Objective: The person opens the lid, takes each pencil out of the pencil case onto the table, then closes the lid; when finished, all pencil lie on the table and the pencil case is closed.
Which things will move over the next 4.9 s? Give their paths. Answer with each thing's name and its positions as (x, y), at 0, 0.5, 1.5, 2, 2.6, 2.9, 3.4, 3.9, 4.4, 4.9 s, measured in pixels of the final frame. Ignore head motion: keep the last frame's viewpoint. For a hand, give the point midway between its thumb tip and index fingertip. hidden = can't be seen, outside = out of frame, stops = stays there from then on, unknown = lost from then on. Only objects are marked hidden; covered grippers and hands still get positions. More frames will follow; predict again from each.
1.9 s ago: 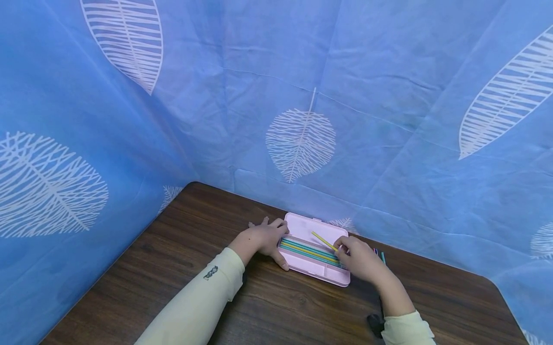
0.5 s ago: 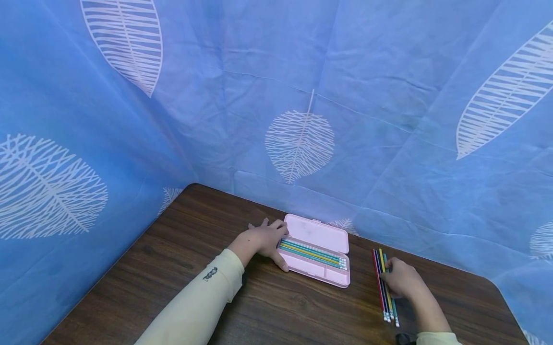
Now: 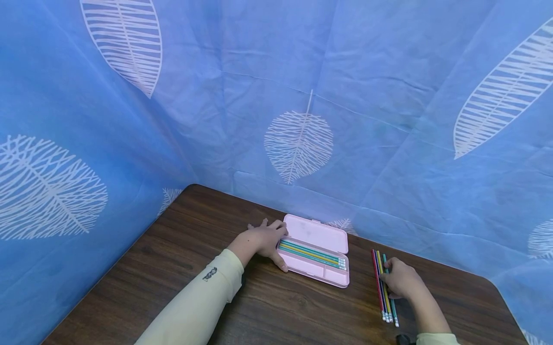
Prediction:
yellow pencil: (385, 286) (373, 280) stops
green pencil: (310, 256) (310, 256) (310, 256) (310, 256) (310, 256) (294, 252) (295, 250) (296, 250) (302, 250) (315, 248)
right hand: (390, 273) (387, 269) (330, 255) (318, 254) (311, 256) (309, 258) (311, 258) (310, 258) (314, 256) (321, 252)

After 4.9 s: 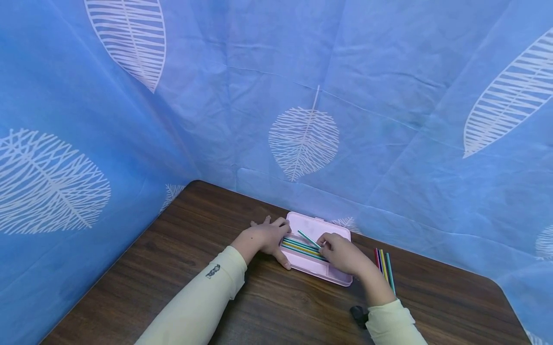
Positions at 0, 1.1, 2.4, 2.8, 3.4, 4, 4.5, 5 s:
green pencil: (321, 247) (367, 267) (402, 289) (396, 290) (392, 288) (384, 278) stops
right hand: (324, 250) (366, 254) (405, 275) (402, 277) (400, 276) (385, 261) (341, 250) (323, 253)

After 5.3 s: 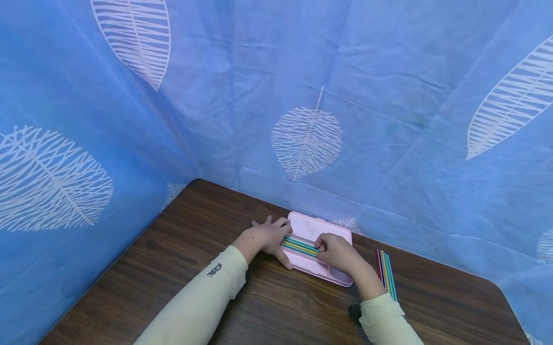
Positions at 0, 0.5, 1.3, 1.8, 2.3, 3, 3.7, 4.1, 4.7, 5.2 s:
yellow pencil: (310, 252) (310, 252) (311, 250) (311, 251) (319, 246) (338, 249) (355, 254) (371, 261) (396, 285) (403, 289)
right hand: (325, 254) (325, 254) (321, 254) (319, 254) (322, 250) (339, 246) (358, 249) (375, 255) (399, 272) (404, 282)

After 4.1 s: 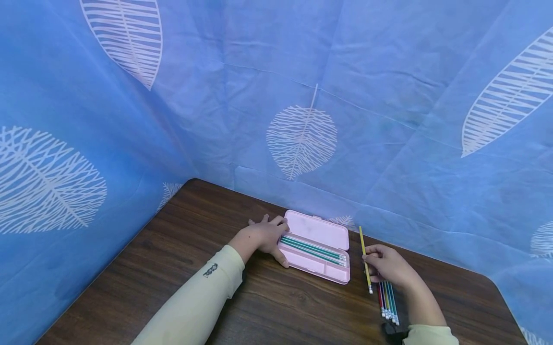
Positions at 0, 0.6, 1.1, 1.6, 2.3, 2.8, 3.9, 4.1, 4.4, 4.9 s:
yellow pencil: (365, 260) (390, 284) (397, 288) (396, 288) (391, 288) (384, 284) stops
green pencil: (311, 250) (311, 250) (311, 250) (311, 250) (311, 250) (311, 250) (311, 250) (311, 250) (311, 250) (299, 247)
right hand: (371, 253) (395, 270) (400, 280) (398, 279) (395, 278) (359, 260) (318, 250) stops

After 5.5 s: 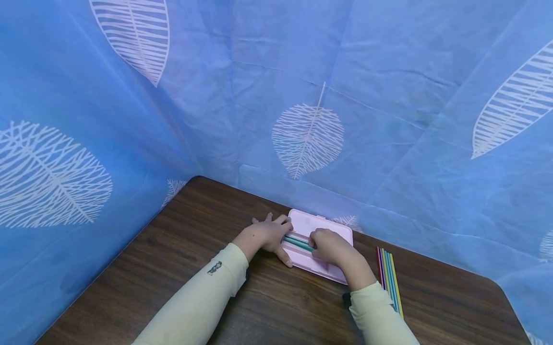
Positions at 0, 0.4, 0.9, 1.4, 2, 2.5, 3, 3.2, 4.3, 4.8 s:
green pencil: (306, 247) (307, 248) (310, 248) (317, 249) (331, 258) (345, 260) (358, 266) (365, 269) (410, 294) (408, 294)
right hand: (321, 251) (317, 250) (317, 250) (322, 249) (332, 251) (344, 253) (360, 257) (367, 260) (409, 282) (407, 282)

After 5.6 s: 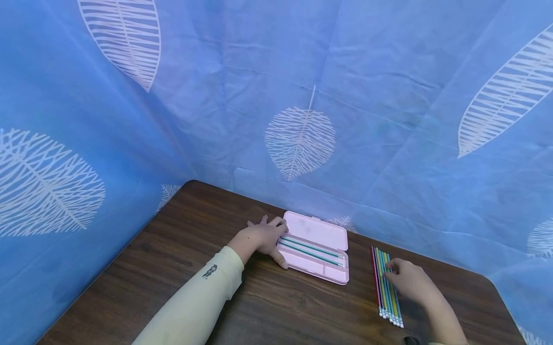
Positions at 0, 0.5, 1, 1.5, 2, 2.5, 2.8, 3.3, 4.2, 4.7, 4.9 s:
green pencil: (310, 254) (310, 254) (310, 254) (310, 254) (305, 253) (305, 254) (305, 254) (306, 253) (328, 256) (338, 258) (345, 259)
right hand: (391, 272) (363, 259) (328, 253) (318, 255) (314, 257) (312, 256) (311, 256) (312, 255) (330, 251) (341, 251) (348, 252)

